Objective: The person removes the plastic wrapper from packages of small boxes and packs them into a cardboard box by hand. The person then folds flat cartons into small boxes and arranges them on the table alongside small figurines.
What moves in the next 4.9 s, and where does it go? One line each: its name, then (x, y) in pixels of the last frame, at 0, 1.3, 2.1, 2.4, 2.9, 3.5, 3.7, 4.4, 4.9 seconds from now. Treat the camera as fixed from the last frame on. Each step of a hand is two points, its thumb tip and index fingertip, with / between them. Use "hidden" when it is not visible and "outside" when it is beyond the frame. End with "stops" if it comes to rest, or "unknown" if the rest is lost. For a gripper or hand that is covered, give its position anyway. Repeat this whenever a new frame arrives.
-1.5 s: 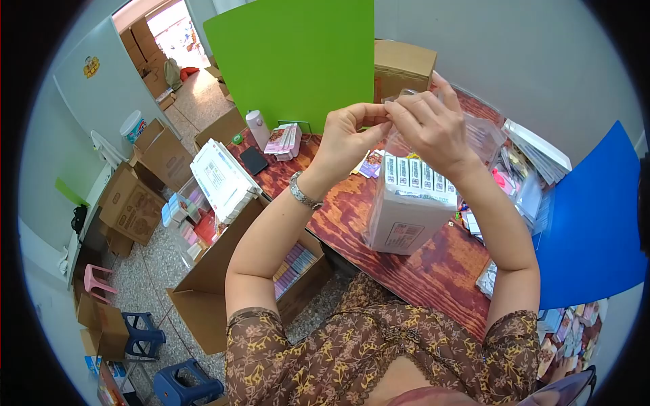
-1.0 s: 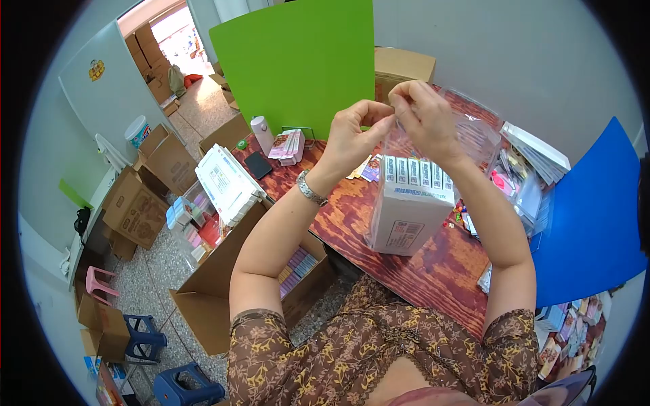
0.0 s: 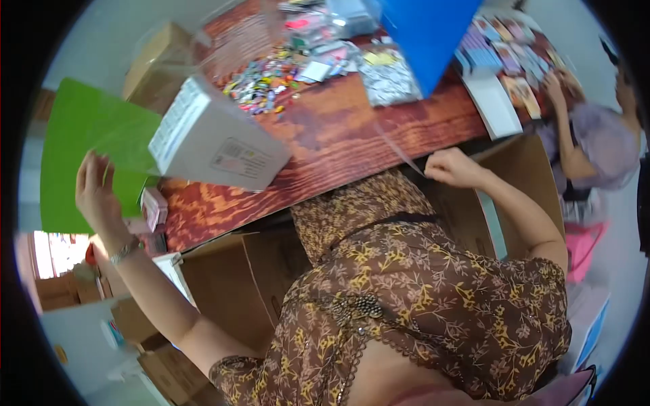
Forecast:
clear plastic wrapper: (168, 137) (121, 154) (128, 136) (136, 129) (132, 136) (138, 150) (129, 156) (125, 138) (127, 138)
left hand: (91, 162)/(92, 153) (82, 173)/(86, 168) (192, 161)/(161, 136) (177, 147)/(165, 150) (166, 144)/(158, 149) (164, 152)/(151, 155) (173, 183)/(154, 177) (198, 157)/(166, 138) (199, 156)/(168, 135)
right hand: (429, 174)/(432, 173) (77, 123)/(56, 122) (86, 106)/(87, 95) (90, 111)/(92, 97) (168, 137)/(157, 125) (169, 131)/(163, 129) (173, 126)/(170, 122) (94, 117)/(80, 111) (94, 110)/(91, 106)

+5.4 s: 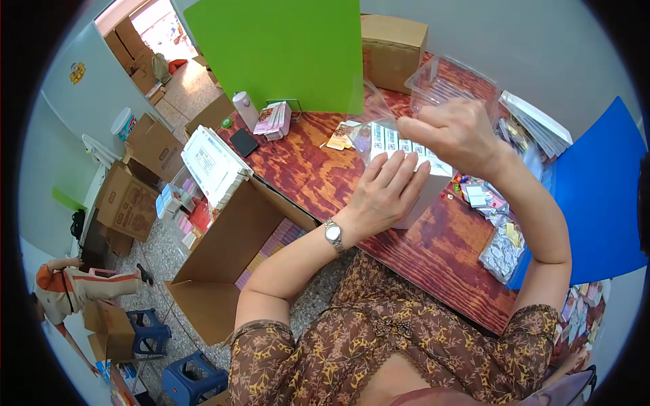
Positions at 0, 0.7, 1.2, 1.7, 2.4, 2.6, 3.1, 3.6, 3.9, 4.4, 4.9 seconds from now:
white display pack of small colorful boxes: (408, 173) (406, 169) (408, 169) (403, 170) (403, 169) (393, 171) (410, 163) (412, 167) (413, 169) (417, 164) (419, 161)
clear plastic wrapper: (398, 144) (403, 155) (405, 155) (403, 161) (400, 162) (389, 167) (412, 158) (416, 160) (424, 166) (428, 168) (418, 166)
left hand: (408, 189)/(424, 164) (405, 176)/(394, 161) (404, 164)/(376, 146) (361, 160)/(392, 150) (363, 183)/(368, 169) (332, 189)/(334, 178) (404, 153)/(408, 139) (416, 164)/(408, 140) (416, 162)/(409, 141) (417, 162)/(409, 139) (416, 173)/(408, 138)
right hand: (418, 135)/(412, 130) (412, 183)/(407, 172) (408, 193)/(400, 183) (407, 185)/(397, 175) (405, 187)/(398, 182) (398, 184)/(392, 177) (398, 190)/(405, 191) (466, 152)/(445, 132) (474, 165)/(467, 157) (472, 190)/(474, 190) (455, 191)/(454, 181)

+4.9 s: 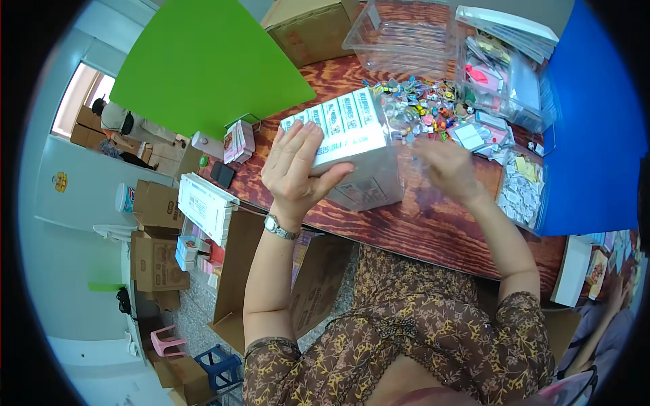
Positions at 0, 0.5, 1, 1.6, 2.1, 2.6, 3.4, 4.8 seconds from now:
white display pack of small colorful boxes: (347, 150) (335, 139) (351, 150) (357, 170) (243, 295) (246, 293) (303, 240) (314, 240)
clear plastic wrapper: (357, 150) (335, 139) (351, 150) (357, 170) (243, 295) (247, 292) (303, 240) (314, 240)
left hand: (352, 165)/(319, 131) (347, 161)/(318, 136) (325, 171)/(302, 140) (359, 225)/(282, 186) (206, 296)/(239, 270) (228, 304)/(243, 293) (301, 251)/(297, 249) (339, 248)/(329, 234)
right hand: (426, 154)/(418, 144) (341, 168)/(345, 85) (352, 172)/(344, 88) (397, 183)/(380, 139) (262, 310)/(210, 304) (257, 273)/(229, 287) (311, 235)/(293, 229) (312, 235)/(299, 234)

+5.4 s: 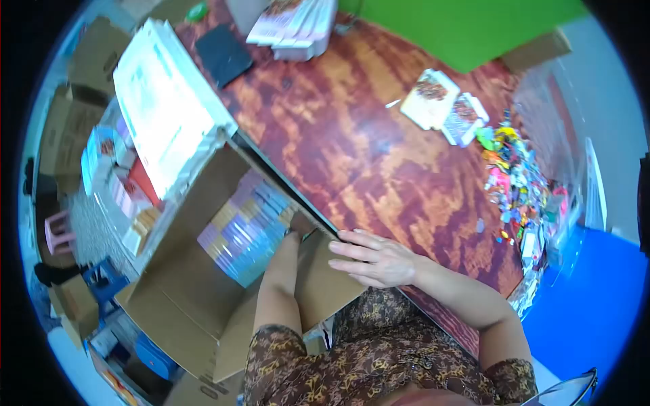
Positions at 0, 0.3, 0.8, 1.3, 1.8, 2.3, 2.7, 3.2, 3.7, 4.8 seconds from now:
white display pack of small colorful boxes: (270, 203) (274, 226) (287, 229) stops
clear plastic wrapper: (270, 203) (274, 226) (287, 229) stops
small pile of flat yellow cartons: (430, 98) (430, 98) (430, 98) (430, 98) (430, 98) (430, 98) (418, 84) (406, 57) (386, 64) (386, 64)
stack of flat pink cartons: (292, 24) (292, 24) (292, 24) (305, 14) (303, 11) (299, 17) stops
left hand: (321, 220)/(317, 212) (292, 209)/(288, 206) (300, 134)/(280, 125) (311, 30)/(260, 20) (312, 23)/(258, 10) (344, 168)/(330, 137) (387, 220)/(385, 192) (393, 214)/(383, 180) stops
right hand: (357, 273)/(333, 262) (357, 272)/(334, 267) (387, 289)/(380, 276) (395, 288)/(389, 277) (450, 198)/(451, 180) (417, 128)/(419, 96) (397, 114)/(402, 83) (405, 63)/(405, 59) (433, 166)/(430, 150) (488, 186)/(493, 172)

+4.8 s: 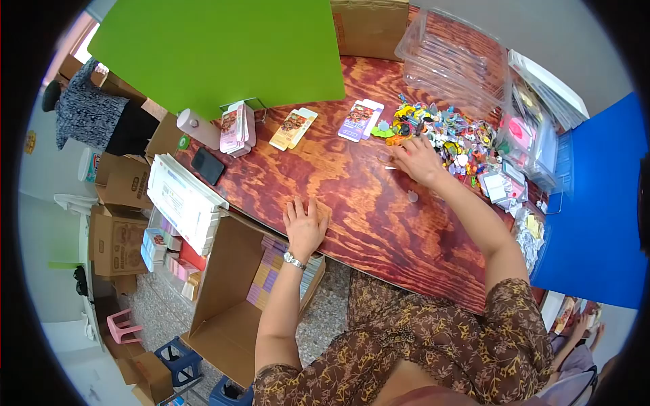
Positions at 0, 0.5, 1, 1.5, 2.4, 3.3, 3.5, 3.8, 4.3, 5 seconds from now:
left hand: (325, 217)/(310, 198) (358, 206)/(340, 187) (356, 205)/(339, 186) (356, 202)/(345, 185) (456, 266)/(459, 231) (566, 331)/(585, 289) (570, 330)/(587, 288) (583, 335)/(599, 291) (596, 337)/(610, 292) (358, 225)/(347, 194)
right hand: (397, 164)/(396, 151) (401, 150)/(402, 132) (411, 183)/(407, 160) (413, 250)/(412, 229) (415, 254)/(413, 234) (413, 253)/(411, 234) (413, 250)/(411, 231) (412, 247)/(411, 229) (414, 249)/(413, 232) (417, 243)/(413, 225)

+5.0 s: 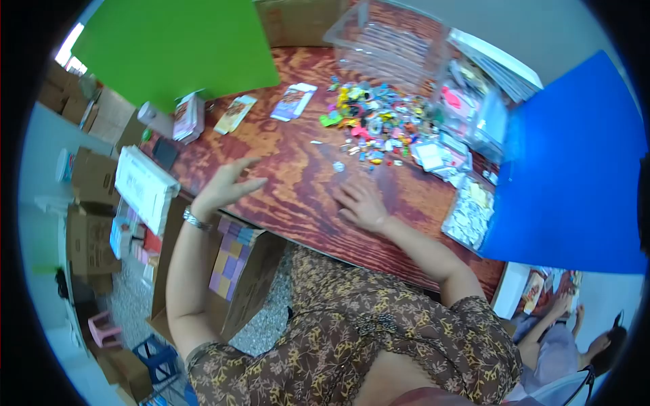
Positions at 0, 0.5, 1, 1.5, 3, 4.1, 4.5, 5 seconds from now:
small pile of flat yellow cartons: (235, 114) (235, 114) (235, 114) (235, 114) (235, 114) (235, 114) (232, 114) (218, 117)
thick stack of flat yellow cartons: hidden (150, 269) (150, 269) (150, 269) (150, 269) (135, 260) (127, 260) (188, 175)
left hand: (265, 183)/(259, 159) (265, 247)/(259, 224) (289, 256)/(282, 230) (275, 231)/(266, 210) (183, 240)/(173, 232) (136, 273)/(128, 270) (126, 279)/(126, 273) (180, 194)/(184, 189)
right hand: (343, 211)/(337, 193) (328, 147)/(325, 138) (327, 143)/(327, 131) (295, 182)/(296, 177) (272, 129)/(265, 114) (233, 193)/(225, 175) (226, 137)/(227, 121) (226, 138)/(219, 120)

